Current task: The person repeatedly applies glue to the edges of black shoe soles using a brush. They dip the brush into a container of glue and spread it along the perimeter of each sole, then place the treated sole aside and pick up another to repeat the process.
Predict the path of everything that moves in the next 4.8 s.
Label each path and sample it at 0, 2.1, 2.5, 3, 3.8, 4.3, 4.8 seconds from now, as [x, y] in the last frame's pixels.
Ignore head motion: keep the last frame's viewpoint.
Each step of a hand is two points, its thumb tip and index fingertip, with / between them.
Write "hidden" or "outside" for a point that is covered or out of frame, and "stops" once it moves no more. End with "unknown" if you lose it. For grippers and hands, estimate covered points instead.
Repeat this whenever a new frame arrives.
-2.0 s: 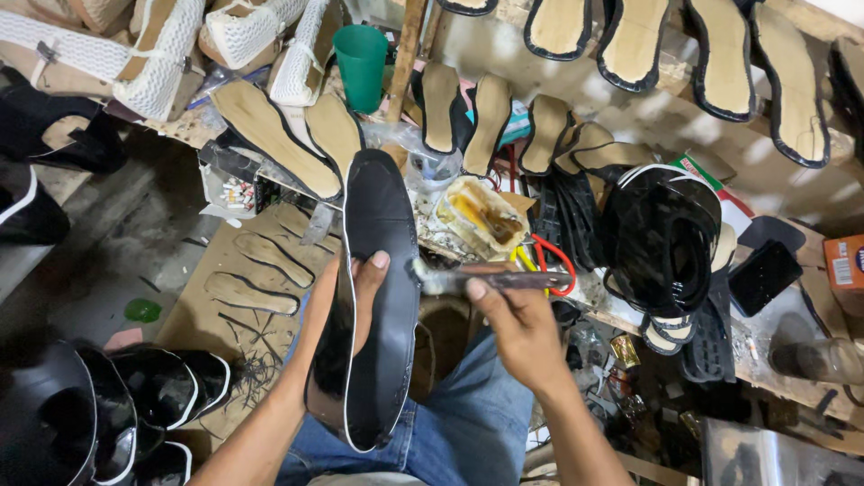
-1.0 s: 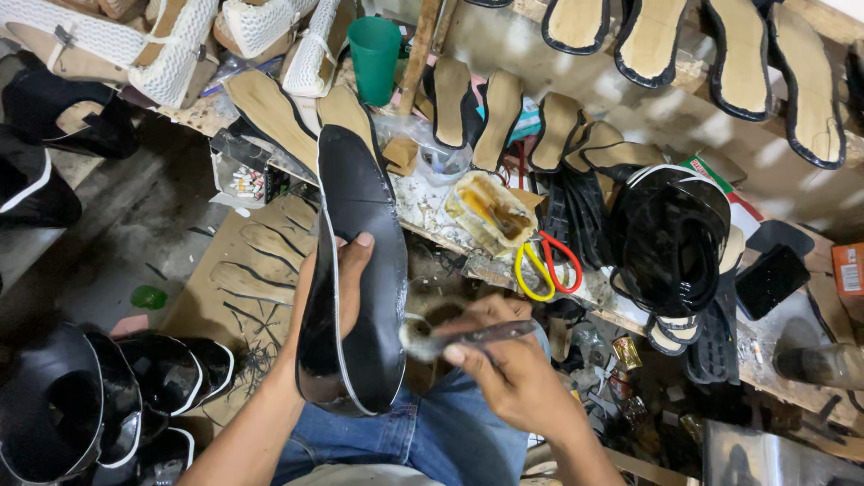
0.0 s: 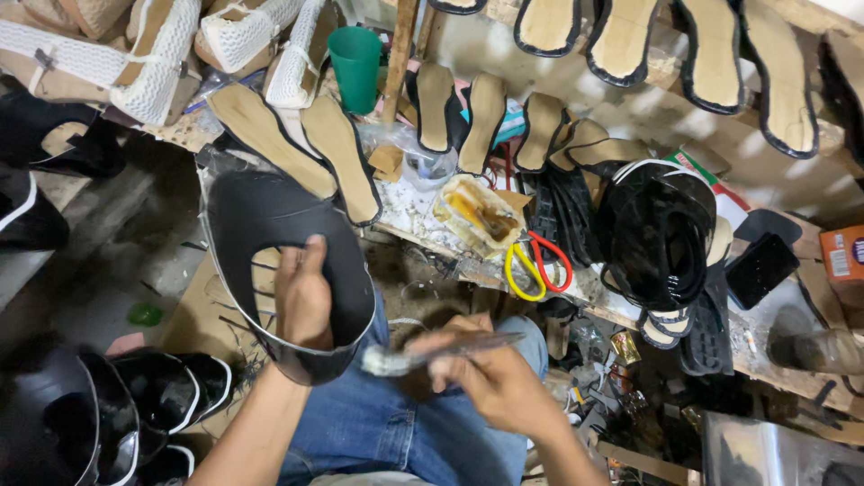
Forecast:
glue brush: [440, 352] hidden [632, 259] [686, 272] [601, 269] [544, 232] [501, 203]
black shoe upper with white trim: [656, 232] [656, 232] [656, 232] [668, 215] [462, 307] [324, 296] [330, 339]
left hand: [316, 237]/[327, 238] [284, 226]/[285, 214] [374, 257]/[382, 247] [435, 285]/[447, 275] [377, 308]/[385, 290] [358, 314]/[361, 299] [350, 329]/[342, 311]
right hand: [434, 359]/[415, 336] outside [620, 290]/[643, 232] [659, 291]/[695, 241] [546, 283]/[615, 236] [528, 238]/[525, 209] [489, 216]/[489, 207]

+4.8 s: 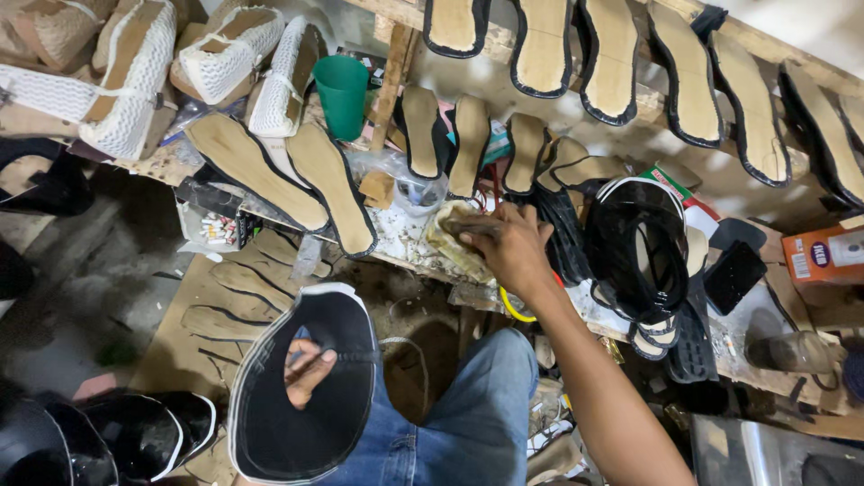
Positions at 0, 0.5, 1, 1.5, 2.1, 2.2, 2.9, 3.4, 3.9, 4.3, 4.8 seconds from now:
glue brush: [479, 227] [539, 231] [491, 305] [471, 330] [466, 326] [470, 321] [530, 213] [489, 312] [492, 314] [466, 318] [501, 308]
black shoe upper with white trim: [304, 385] [316, 394] [390, 322] [396, 366] [388, 361] [382, 352] [321, 382] [391, 372] [369, 376] [359, 348] [369, 375]
left hand: [326, 371]/[316, 353] [348, 342]/[340, 309] [395, 324]/[393, 282] [377, 318]/[379, 282] [373, 311]/[375, 279] [367, 308]/[365, 277] [357, 311]/[335, 263] [408, 314]/[401, 277] [384, 300]/[361, 257] [350, 277]/[329, 267] [339, 290]/[361, 312]
right hand: [467, 241]/[467, 232] [527, 235]/[529, 247] [476, 317]/[474, 288] [462, 343]/[454, 317] [456, 344]/[448, 322] [461, 336]/[464, 329] [504, 231]/[518, 239] [480, 313]/[471, 290] [467, 326]/[465, 315] [445, 344]/[459, 291] [471, 312]/[469, 291]

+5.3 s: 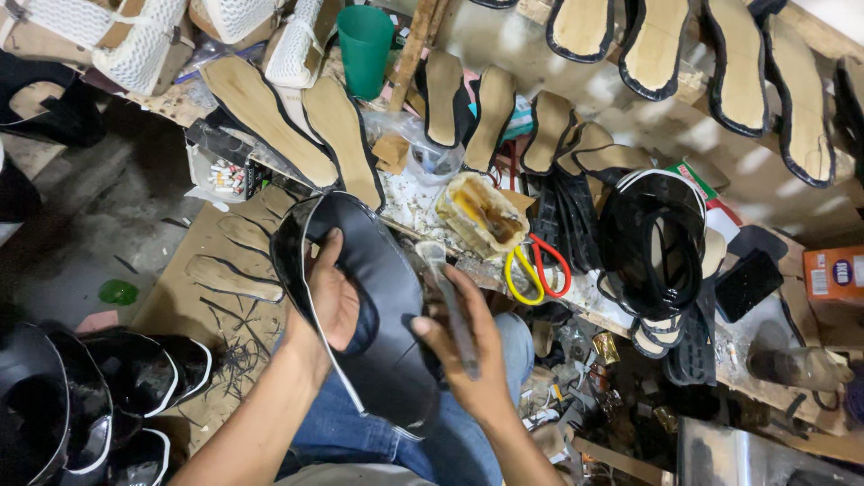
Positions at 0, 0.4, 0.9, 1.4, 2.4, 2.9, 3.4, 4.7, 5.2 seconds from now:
glue brush: [450, 305] [528, 217] [548, 192] [520, 261] [510, 206] [547, 233] [515, 284] [517, 267] [532, 261]
black shoe upper with white trim: [358, 311] [343, 306] [335, 310] [376, 310] [301, 277] [291, 306] [291, 320] [363, 307] [346, 276]
left hand: [340, 233]/[344, 232] [366, 287]/[365, 283] [357, 296]/[354, 285] [410, 292]/[405, 293] [370, 279]/[371, 278] [367, 292]/[380, 305] [373, 278]/[389, 305] [396, 273]/[383, 284] [370, 254]/[352, 277]
right hand: [420, 323]/[448, 270] [513, 222]/[515, 210] [523, 208]/[535, 209] [497, 269]/[491, 253] [494, 218]/[506, 221] [520, 250]/[511, 250] [489, 290]/[485, 277] [498, 276]/[487, 260] [508, 270]/[501, 259]

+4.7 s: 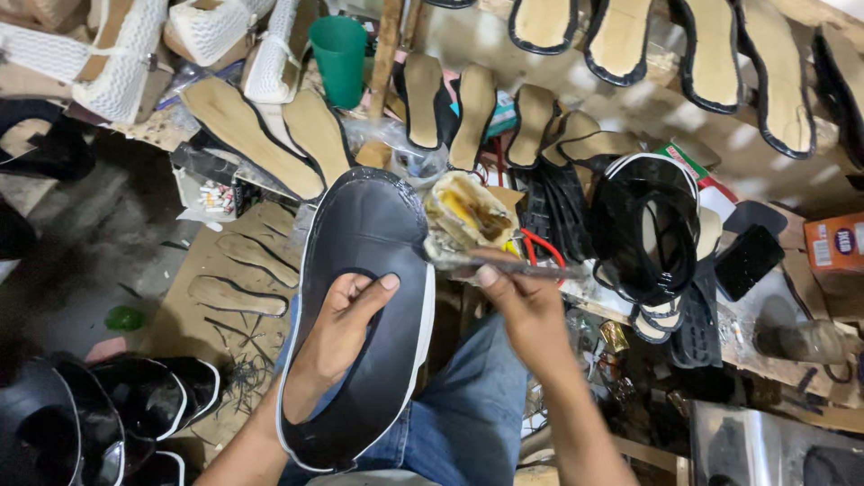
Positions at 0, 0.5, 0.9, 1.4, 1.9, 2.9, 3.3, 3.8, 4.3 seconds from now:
glue brush: [506, 266] [521, 259] [501, 185] [491, 277] [479, 311] [457, 339] [465, 314] [506, 251] [488, 305]
black shoe upper with white trim: [358, 317] [339, 288] [339, 307] [359, 287] [345, 279] [347, 286] [355, 291] [357, 284] [306, 249]
left hand: [388, 281]/[376, 293] [361, 264]/[345, 289] [357, 285]/[339, 298] [382, 270]/[364, 291] [364, 256]/[344, 288] [372, 270]/[341, 295] [380, 273]/[376, 289] [405, 280]/[412, 288] [326, 226]/[323, 215]
right hand: [487, 276]/[477, 261] [497, 269]/[491, 259] [482, 210]/[494, 214] [469, 288]/[463, 277] [445, 327]/[444, 308] [440, 363]/[429, 342] [441, 330]/[438, 308] [486, 252]/[484, 235] [470, 312]/[452, 299]

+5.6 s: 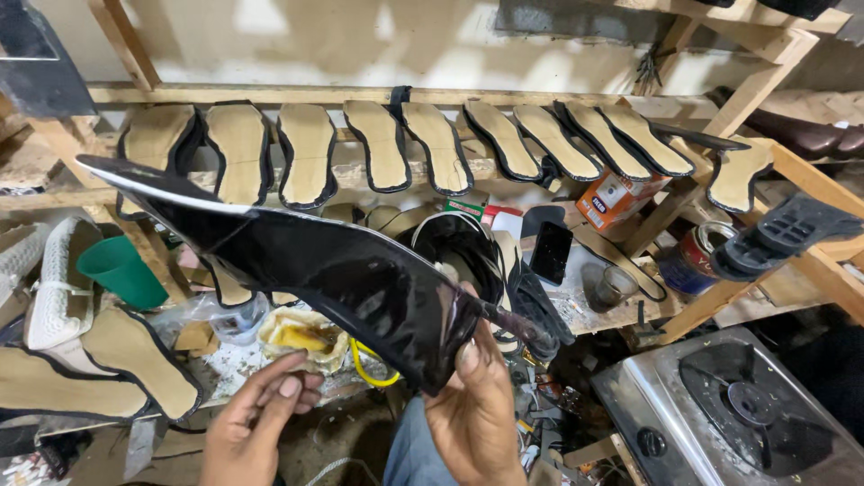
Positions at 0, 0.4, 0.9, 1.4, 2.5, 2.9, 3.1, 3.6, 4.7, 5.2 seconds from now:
glue brush: [497, 315] [472, 330] [586, 267] [675, 139] [492, 304] [433, 341] [359, 354] [292, 386] [359, 260] [374, 360]
black shoe upper with white trim: [324, 270] [317, 297] [427, 215] [612, 126] [521, 153] [521, 153] [521, 153] hidden hidden hidden
black shoe upper with white trim: [459, 250] [459, 250] [459, 250] [459, 250] [418, 262] [305, 351] [265, 440] outside outside [270, 436]
left hand: [290, 389]/[298, 361] [298, 409]/[305, 369] [222, 455]/[238, 423] outside/[142, 466] [334, 418]/[349, 395] [317, 397]/[310, 360] [289, 434]/[274, 421] outside/[294, 457] outside/[196, 482] [269, 427]/[257, 387]
right hand: [469, 356]/[463, 302] [434, 379]/[457, 311] [525, 297]/[574, 240] [632, 154]/[722, 131] [461, 331]/[511, 276] [399, 372]/[440, 308] [342, 394]/[355, 328] [277, 428]/[277, 352] [339, 281]/[351, 283] [344, 376]/[339, 357]

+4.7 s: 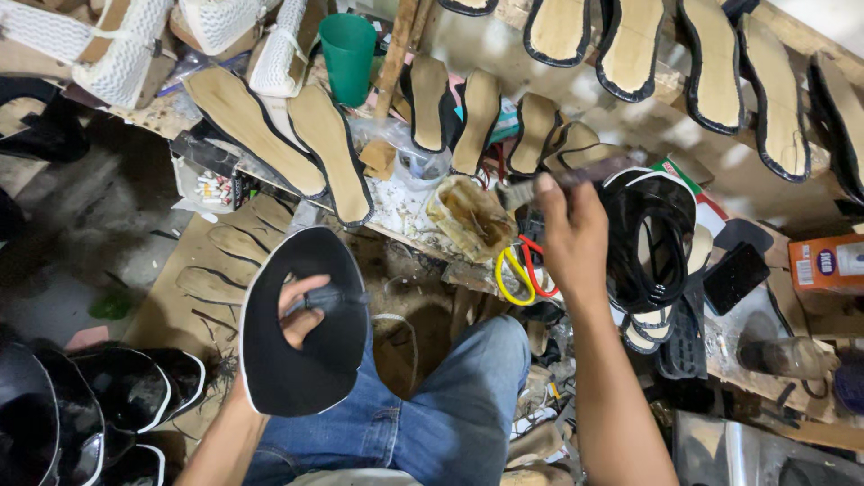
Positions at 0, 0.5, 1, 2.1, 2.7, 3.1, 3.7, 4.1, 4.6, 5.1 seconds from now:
glue brush: [567, 178] [537, 288] [497, 311] [508, 196] [543, 246] [504, 283] [498, 302] [489, 296] stops
black shoe upper with white trim: [305, 321] [405, 288] [425, 311] [323, 347] [369, 335] [396, 326] [360, 318] [372, 322] [352, 324] [345, 296]
left hand: [321, 316]/[325, 282] [411, 283]/[414, 241] [398, 276]/[397, 242] [358, 292]/[342, 237] [390, 274]/[377, 228] [383, 260]/[401, 259] [377, 245]/[364, 226] [397, 276]/[393, 273] [383, 274]/[375, 274] [390, 278]/[380, 296]
right hand: [537, 189]/[538, 196] [503, 285]/[502, 263] [475, 303]/[479, 275] [492, 207]/[507, 214] [511, 258]/[516, 258] [480, 276]/[484, 257] [475, 305]/[474, 282] [456, 295]/[483, 262] [472, 295]/[462, 284] [447, 306]/[472, 265]

